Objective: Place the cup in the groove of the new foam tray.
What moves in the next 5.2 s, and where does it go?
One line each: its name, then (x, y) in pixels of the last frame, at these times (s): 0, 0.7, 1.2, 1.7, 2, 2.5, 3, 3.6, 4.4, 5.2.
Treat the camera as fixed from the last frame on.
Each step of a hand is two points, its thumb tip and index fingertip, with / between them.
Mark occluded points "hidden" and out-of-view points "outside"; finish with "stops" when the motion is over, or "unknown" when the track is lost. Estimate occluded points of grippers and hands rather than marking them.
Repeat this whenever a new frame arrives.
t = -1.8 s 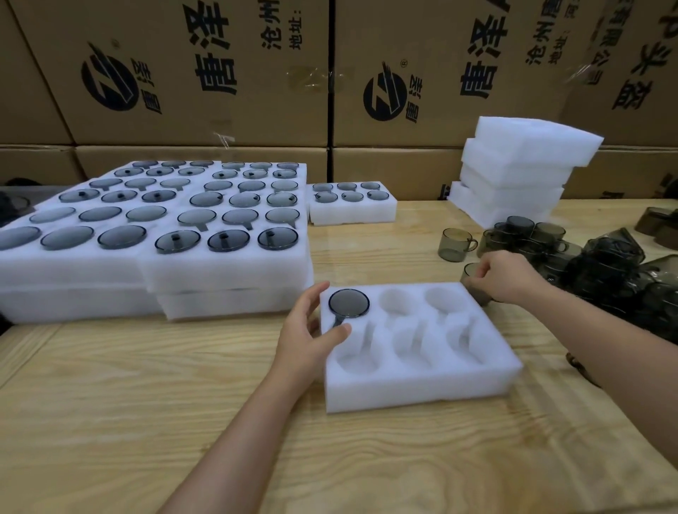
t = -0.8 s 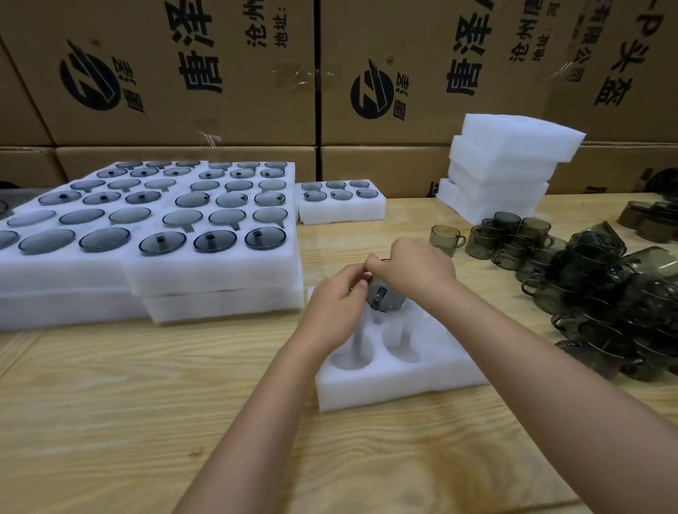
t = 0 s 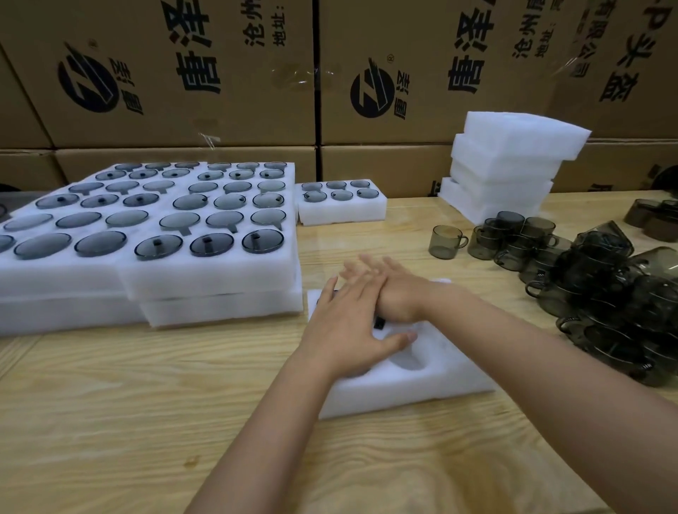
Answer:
smoky glass cup: (446, 243) (446, 243) (442, 241) (429, 261) (452, 251) (458, 279) (448, 269) (440, 286) hidden (433, 295)
left hand: (413, 330)/(385, 261) (322, 310)/(315, 290) (317, 299)/(313, 300) (313, 298)/(314, 302) (310, 299)/(312, 304) (304, 281)/(315, 284) (444, 286)/(436, 243) (439, 302)/(420, 269) (451, 315)/(410, 266) (300, 319)/(299, 310)
right hand: (358, 300)/(339, 267) (361, 258)/(350, 262) (445, 254)/(446, 243) (432, 260)/(433, 269) (448, 248)/(454, 243) (469, 249)/(482, 265) (458, 271)/(467, 246) (456, 277)/(455, 259) (420, 268)/(418, 273) (551, 313)/(581, 306)

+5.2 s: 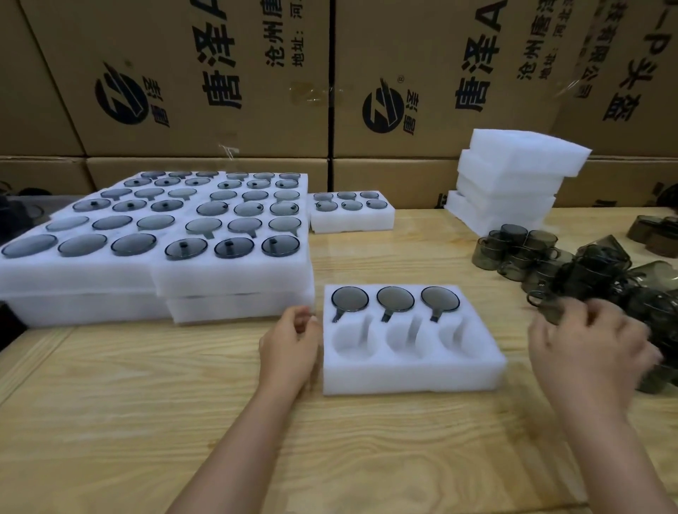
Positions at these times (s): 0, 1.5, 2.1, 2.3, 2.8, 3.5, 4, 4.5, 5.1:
smoky glass cup: hidden (424, 299) (354, 328) (355, 327) (354, 329) (356, 341) (358, 341) (358, 343) (353, 337)
left hand: (313, 319)/(312, 311) (367, 342)/(343, 293) (368, 345)/(351, 297) (369, 340)/(352, 294) (358, 351)/(353, 302) (342, 289)/(347, 284) (341, 298)/(352, 282) (347, 292)/(342, 271) (333, 310)/(315, 284)
right hand: (549, 319)/(577, 313) (386, 305)/(432, 274) (339, 336)/(356, 310) (341, 328)/(363, 304) (339, 326)/(368, 314) (352, 284)/(362, 276) (348, 288)/(356, 287) (358, 279)/(362, 282) (511, 313)/(527, 294)

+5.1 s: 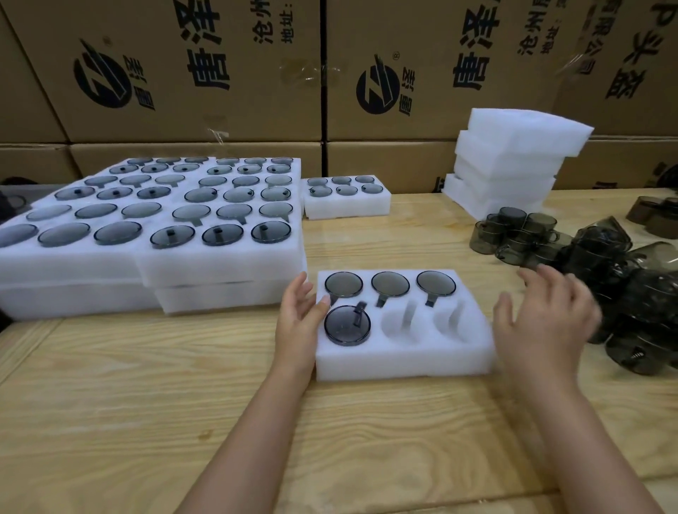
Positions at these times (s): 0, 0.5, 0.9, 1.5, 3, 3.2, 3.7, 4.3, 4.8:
smoky glass cup: hidden hidden hidden (475, 249) (405, 316) (404, 317) (407, 326) stops
left hand: (326, 298)/(308, 271) (315, 293)/(306, 276) (316, 293)/(308, 276) (316, 293)/(312, 276) (426, 334)/(387, 302) (416, 321)/(385, 308) (382, 272)/(372, 259) (383, 285)/(360, 261) (340, 286)/(324, 268)
right hand: (509, 297)/(524, 278) (565, 259)/(600, 231) (593, 268)/(599, 254) (484, 257)/(483, 250) (420, 312)/(412, 316) (415, 314)/(406, 312) (403, 266)/(413, 262) (399, 280)/(409, 265) (521, 267)/(545, 243)

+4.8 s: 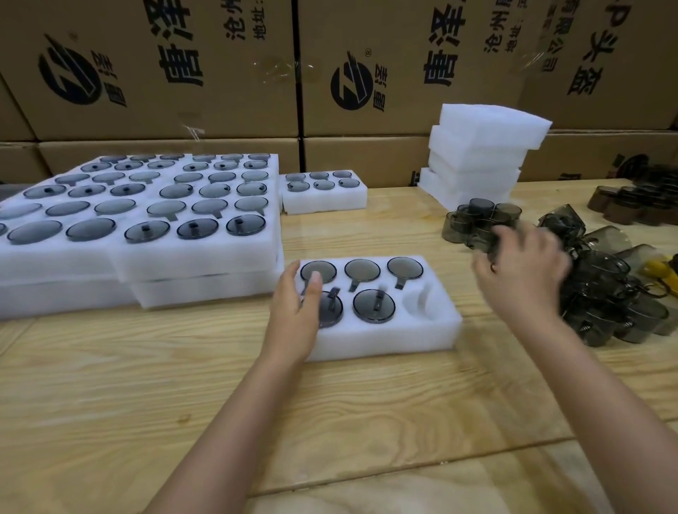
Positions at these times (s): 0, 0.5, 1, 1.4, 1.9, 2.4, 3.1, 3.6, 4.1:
smoky glass cup: (602, 274) (598, 272) (484, 251) (411, 278) (421, 287) (421, 295) (426, 307) (417, 308) hidden
left hand: (313, 274)/(299, 259) (295, 287)/(286, 267) (307, 292)/(294, 265) (401, 295)/(370, 236) (447, 297)/(413, 263) (441, 299)/(411, 272) (397, 260)/(383, 235) (389, 267)/(371, 250) (365, 274)/(345, 253)
right hand: (482, 252)/(504, 229) (581, 274)/(604, 266) (494, 264)/(491, 252) (429, 291)/(420, 288) (426, 286)/(422, 278) (424, 302)/(428, 302) (407, 255)/(419, 248) (399, 262)/(409, 251) (379, 272)/(377, 256)

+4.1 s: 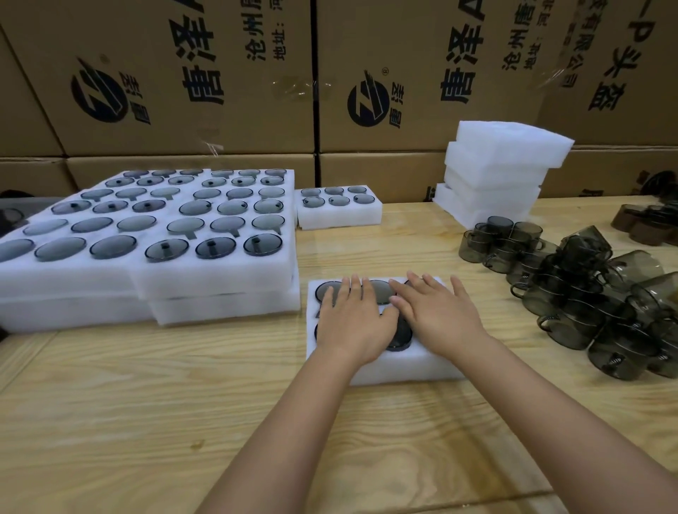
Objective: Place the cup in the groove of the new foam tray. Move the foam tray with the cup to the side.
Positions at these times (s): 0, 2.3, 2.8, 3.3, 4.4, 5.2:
white foam tray: (513, 143) (505, 130) (431, 213) (397, 348) (407, 353) (406, 351)
smoky glass cup: hidden hidden hidden hidden (473, 298) (343, 315)
left hand: (382, 297)/(361, 274) (320, 322)/(318, 330) (303, 320)/(308, 306) (340, 336)/(310, 295) (340, 343)/(319, 299) (333, 346)/(335, 300)
right hand: (396, 294)/(394, 277) (504, 141)/(521, 132) (496, 255)/(491, 229) (486, 387)/(464, 359) (481, 296)/(479, 294) (339, 315)/(343, 292)

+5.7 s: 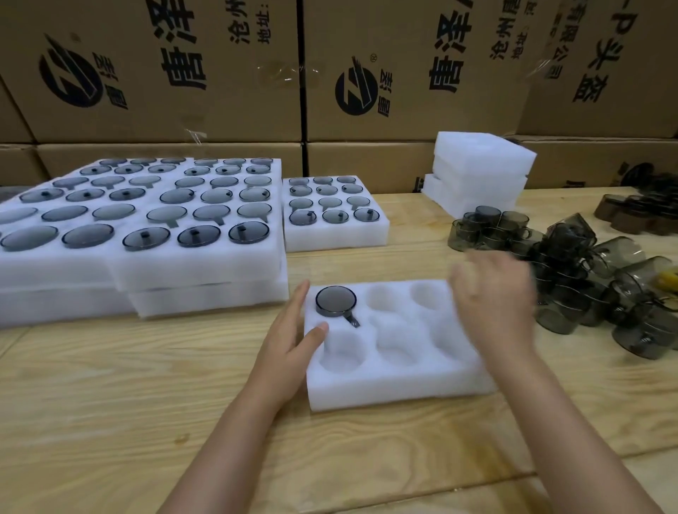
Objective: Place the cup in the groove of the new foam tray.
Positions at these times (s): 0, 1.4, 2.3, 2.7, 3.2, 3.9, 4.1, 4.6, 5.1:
smoky glass cup: (561, 311) (387, 286) (387, 292) stops
smoky glass cup: (530, 279) (530, 279) (530, 279) (530, 279) (511, 292) (438, 276) (437, 284) (434, 290) (432, 295)
left hand: (323, 326)/(311, 281) (326, 327)/(322, 289) (388, 292)/(395, 263) (406, 299)/(395, 269) (274, 256)/(294, 253) (306, 281)/(308, 281) (313, 281)/(312, 279) (315, 283)/(314, 281) (315, 281)/(320, 283)
right hand: (456, 266)/(465, 252) (384, 284)/(370, 259) (368, 310)/(357, 265) (466, 249)/(461, 250) (498, 279)/(518, 289) (438, 278)/(419, 246) (442, 294)/(416, 266) (396, 288)/(394, 270) (516, 266)/(515, 249)

